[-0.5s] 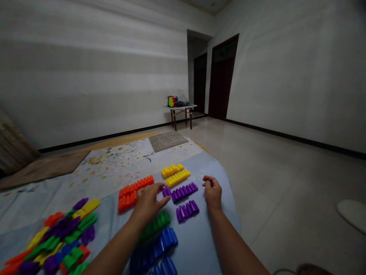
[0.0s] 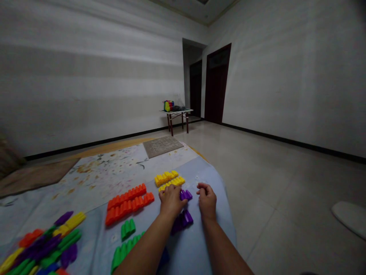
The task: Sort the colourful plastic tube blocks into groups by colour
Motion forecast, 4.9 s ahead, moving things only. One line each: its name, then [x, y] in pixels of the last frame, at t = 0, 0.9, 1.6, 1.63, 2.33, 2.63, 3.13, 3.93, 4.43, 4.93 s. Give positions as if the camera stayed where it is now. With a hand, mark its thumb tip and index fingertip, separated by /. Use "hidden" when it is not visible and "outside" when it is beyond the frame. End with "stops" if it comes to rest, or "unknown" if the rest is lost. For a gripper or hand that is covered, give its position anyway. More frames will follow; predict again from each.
short purple tube block: [69, 255] [69, 255] [78, 255] [83, 254] [84, 251] [118, 231] [166, 204] hidden hidden hidden
left hand: [185, 200]/[182, 191] outside [75, 262]/[85, 242] [75, 264]/[87, 240] [90, 251]/[89, 241] unknown
right hand: [202, 188]/[199, 186] [202, 194]/[200, 189] [198, 196]/[197, 189] [198, 196]/[197, 189] [199, 192]/[197, 188] [203, 191]/[200, 187] [210, 189]/[206, 186] [208, 191]/[205, 188] [200, 195]/[198, 190] [198, 196]/[197, 192]

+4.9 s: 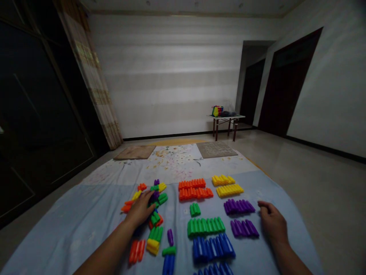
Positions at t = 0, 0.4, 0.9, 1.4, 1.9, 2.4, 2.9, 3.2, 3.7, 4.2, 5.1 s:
purple tube block: hidden [158, 217] [153, 242] [148, 240] [208, 200] [241, 197] hidden hidden hidden hidden hidden
purple tube block: hidden hidden hidden hidden hidden hidden hidden hidden [156, 196] [166, 205] [169, 209]
left hand: [153, 205]/[153, 192] [155, 230]/[160, 218] [150, 238]/[155, 224] [146, 251]/[151, 232] [211, 207]/[204, 196] [245, 202]/[241, 193] [235, 195]/[228, 184] [180, 194]/[179, 191] [161, 196]/[156, 198] [166, 209]/[166, 201] [172, 211]/[166, 206]

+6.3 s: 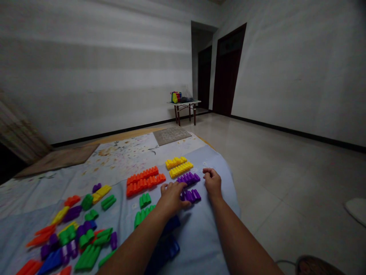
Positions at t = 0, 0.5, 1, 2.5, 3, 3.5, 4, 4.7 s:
blue tube block: [51, 262] [51, 262] [51, 262] [53, 269] [49, 272] [45, 266] [142, 261] [145, 270]
left hand: [189, 203]/[187, 187] [112, 209]/[112, 206] [112, 232]/[115, 225] [49, 274]/[49, 269] outside/[56, 265] [51, 271]/[42, 269] outside/[136, 265] outside/[145, 268]

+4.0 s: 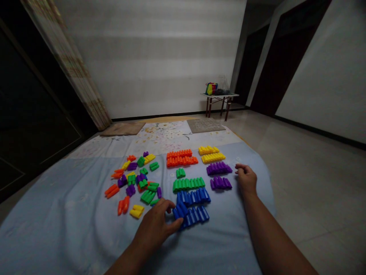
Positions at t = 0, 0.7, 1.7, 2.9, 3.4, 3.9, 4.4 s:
blue tube block: [180, 210] [181, 218] stops
left hand: [180, 219]/[175, 211] [180, 227]/[181, 216] [141, 197]/[140, 188] [136, 190]/[137, 189] [136, 191]/[136, 189] [133, 191]/[133, 189] [166, 201]/[168, 193]
right hand: [239, 170]/[236, 166] [239, 169]/[236, 166] [237, 173]/[235, 169] [206, 199]/[199, 183] [196, 202]/[188, 187] [207, 202]/[198, 186] [206, 204]/[196, 190]

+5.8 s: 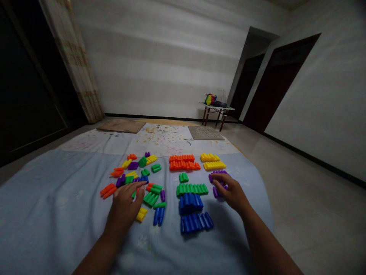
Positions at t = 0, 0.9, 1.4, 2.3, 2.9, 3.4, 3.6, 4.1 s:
long blue two-tube block: [159, 216] [156, 216] [154, 214] [177, 224] stops
short blue tube block: [144, 180] [144, 180] [144, 180] [144, 180] [144, 180] [145, 179] [145, 179] [174, 223]
left hand: [145, 188]/[146, 184] [154, 217]/[162, 206] [159, 218]/[156, 214] [160, 208]/[157, 201] [133, 192]/[131, 186] unknown
right hand: [215, 182]/[211, 177] [239, 183]/[235, 179] [239, 183]/[234, 180] [238, 184]/[235, 181] [238, 186]/[234, 181] [238, 185]/[235, 181] stops

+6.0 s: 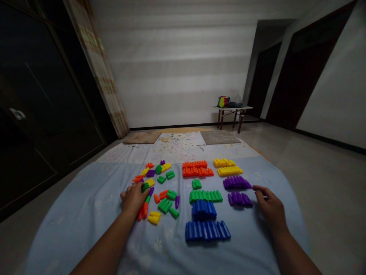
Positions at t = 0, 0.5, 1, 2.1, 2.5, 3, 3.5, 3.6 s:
short green tube block: [145, 186] [151, 185] [152, 183] [210, 189] hidden hidden hidden hidden
left hand: [149, 188]/[145, 185] [155, 185]/[152, 182] [157, 184]/[155, 175] [210, 198]/[209, 187] [191, 173]/[188, 172] [173, 194]/[171, 190] stops
right hand: [257, 192]/[254, 188] [259, 189]/[255, 185] [261, 182]/[257, 179] [261, 184]/[256, 181] stops

